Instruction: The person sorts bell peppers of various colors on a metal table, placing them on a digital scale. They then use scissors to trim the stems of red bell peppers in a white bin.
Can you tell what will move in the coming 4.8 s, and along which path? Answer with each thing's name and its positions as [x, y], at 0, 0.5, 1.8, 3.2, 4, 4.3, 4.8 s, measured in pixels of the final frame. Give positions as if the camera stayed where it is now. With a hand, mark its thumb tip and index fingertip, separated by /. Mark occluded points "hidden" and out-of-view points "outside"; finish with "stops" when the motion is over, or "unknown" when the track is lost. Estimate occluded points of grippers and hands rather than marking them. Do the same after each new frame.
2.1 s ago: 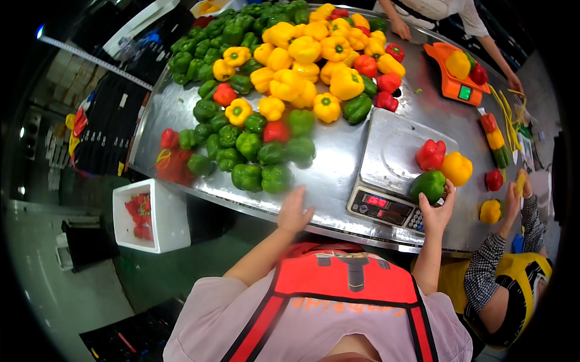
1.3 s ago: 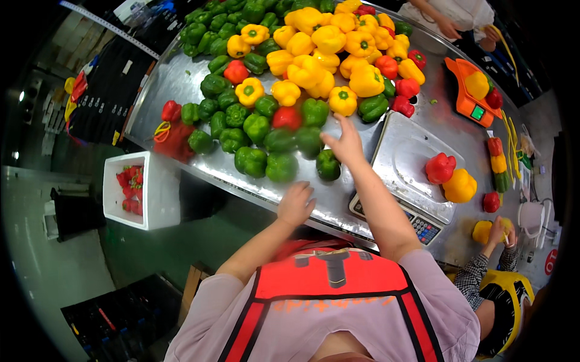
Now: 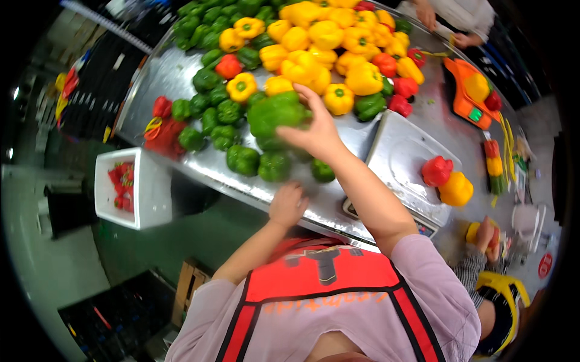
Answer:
light green bell pepper: [276, 115] [433, 205] [435, 198] [269, 190] [267, 190] [300, 196] [312, 188]
dark green bell pepper: [386, 87] [386, 87] [386, 87] [374, 82] [398, 126] [437, 214] [429, 198]
left hand: [306, 200]/[303, 190] [301, 199]/[300, 190] [300, 197]/[300, 188] [283, 209]/[255, 180] [279, 208]/[254, 178] [304, 218]/[290, 180] [319, 208]/[304, 176]
right hand: [280, 132]/[296, 89] [423, 214]/[450, 199] [421, 206]/[452, 202] [374, 88]/[388, 82] [396, 147]/[415, 115] [430, 226]/[457, 209] [425, 214]/[457, 201]

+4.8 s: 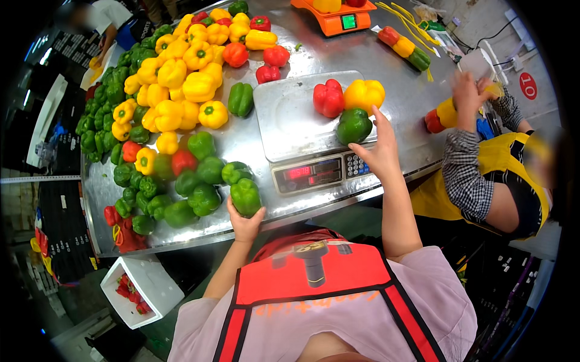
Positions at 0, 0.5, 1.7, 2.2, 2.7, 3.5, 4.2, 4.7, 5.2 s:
dark green bell pepper: [353, 126] [352, 126] [356, 129] [412, 128] stops
yellow bell pepper: [364, 96] [364, 96] [364, 96] [364, 96] [389, 83] [396, 102] stops
red bell pepper: [329, 99] [329, 99] [329, 99] [329, 99] [329, 99] [343, 92] [395, 124] stops
left hand: [264, 208]/[234, 192] [265, 209]/[236, 192] [261, 212]/[237, 194] [261, 214]/[236, 195] [262, 213]/[237, 195] [262, 211]/[240, 194] [264, 212]/[238, 196] [254, 215]/[228, 198] [254, 212]/[224, 197]
right hand: [355, 144]/[373, 107] [365, 181]/[382, 157] [349, 142]/[374, 115] [404, 128]/[426, 119] [383, 86]/[402, 74] [336, 108]/[345, 78] [396, 115]/[413, 101] [219, 103]/[227, 77] [206, 87]/[218, 67]

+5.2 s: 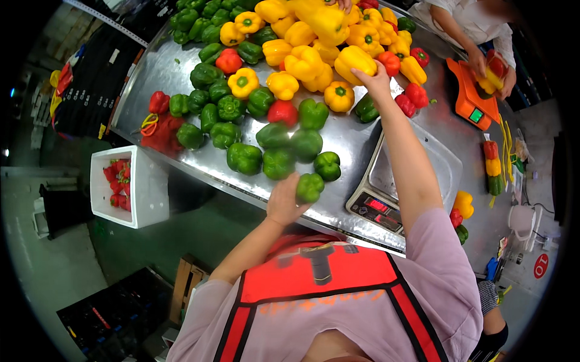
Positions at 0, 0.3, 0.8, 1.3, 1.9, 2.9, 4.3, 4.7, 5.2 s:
light green bell pepper: [309, 187] [307, 187] [304, 186] [401, 157] [411, 152] stops
large yellow bell pepper: [355, 65] [426, 139] [437, 181] [433, 175] [433, 170] stops
red bell pepper: [283, 113] [283, 113] [283, 113] [283, 113] [283, 113] [285, 107] [435, 180] [437, 181] [349, 142]
left hand: [308, 202]/[296, 172] [307, 203]/[294, 172] [304, 200]/[292, 171] [388, 171]/[393, 134] [382, 167]/[381, 124] [299, 118]/[280, 93] [333, 147]/[324, 120] [322, 155]/[312, 129] [279, 152]/[266, 132]
right hand: [352, 70]/[368, 61] [423, 155]/[442, 127] [422, 195]/[451, 169] [416, 186]/[442, 166] [440, 201]/[454, 195] [423, 221]/[429, 212] [447, 236]/[448, 231] [431, 189]/[456, 173] [340, 157]/[366, 126]

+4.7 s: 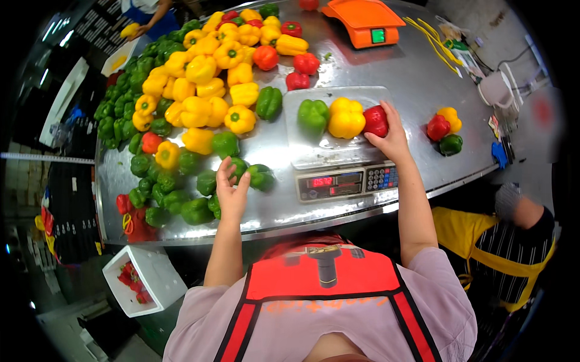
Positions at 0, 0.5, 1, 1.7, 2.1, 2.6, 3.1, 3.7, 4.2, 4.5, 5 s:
red bell pepper: [375, 121] [260, 149] [253, 143] stops
lobed red bell pepper: [124, 204] [124, 204] [124, 204] [124, 204] [119, 194] [113, 180] [188, 157] [383, 139] [383, 128] stops
plump yellow bell pepper: [195, 111] [195, 111] [195, 111] [195, 111] [195, 111] [208, 105] [203, 119] stops
left hand: [247, 174]/[228, 158] [217, 192]/[200, 183] [238, 211]/[220, 189] [179, 170]/[157, 160] [135, 196]/[124, 197] [114, 177]/[109, 169] [196, 162]/[191, 132] [228, 147]/[222, 128] [236, 150]/[227, 132] [236, 145]/[228, 129] [233, 145]/[225, 129]
right hand: [369, 133]/[382, 101] [257, 167]/[258, 129] [265, 205]/[258, 184] [260, 206]/[258, 188] [228, 176]/[229, 161] [212, 114]/[213, 89] [197, 179]/[209, 133] [366, 155]/[407, 133] [381, 159]/[415, 140] [391, 199]/[405, 194] [386, 186]/[398, 179]

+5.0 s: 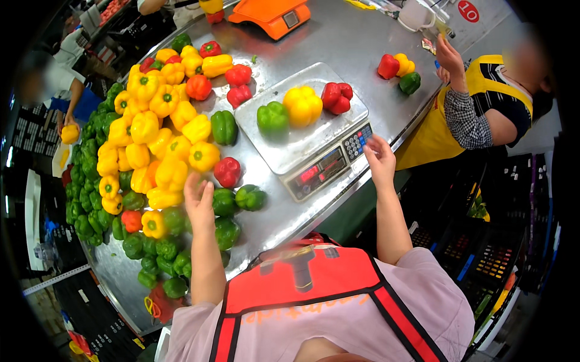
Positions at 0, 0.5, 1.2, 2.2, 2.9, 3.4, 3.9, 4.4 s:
lobed red bell pepper: [336, 98] [344, 96] [249, 201] [182, 208] stops
red bell pepper with green stem: [210, 50] [210, 50] [210, 50] [210, 50] [212, 49] [221, 39] [264, 202] [352, 109]
left hand: [210, 184]/[194, 172] [202, 197]/[188, 188] [251, 205]/[241, 183] [191, 221]/[170, 215] [181, 271]/[167, 267] [180, 223]/[162, 217] [280, 221]/[237, 174] [301, 209]/[266, 171]
right hand: [365, 148]/[371, 136] [336, 108]/[354, 80] [262, 210]/[241, 178] [262, 51]/[257, 37] [213, 56]/[213, 39] [224, 16]/[218, 35] [282, 188]/[268, 157] [341, 121]/[363, 93]

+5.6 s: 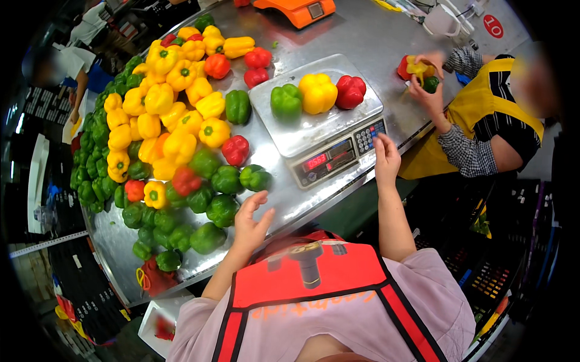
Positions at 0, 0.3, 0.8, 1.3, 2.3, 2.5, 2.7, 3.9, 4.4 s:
red bell pepper with green stem: [350, 91] [350, 89] [366, 90] [206, 138] [210, 142] stops
round bright red bell pepper: [135, 190] [135, 190] [135, 190] [135, 190] [135, 190] [135, 190] [139, 186] [280, 187] [349, 87]
left hand: [272, 211]/[266, 193] [272, 219]/[265, 203] [253, 226]/[243, 213] [177, 214]/[162, 207] [155, 148]/[149, 141] [138, 158]/[130, 154] [148, 192]/[132, 180] [284, 214]/[272, 155] [281, 201]/[270, 167]
right hand: [379, 140]/[379, 134] [353, 100]/[369, 80] [368, 99]/[383, 82] [228, 161]/[222, 132] [247, 174]/[243, 158] [242, 175]/[237, 159] [244, 175]/[239, 160] [300, 191]/[273, 155] [346, 97]/[366, 80]

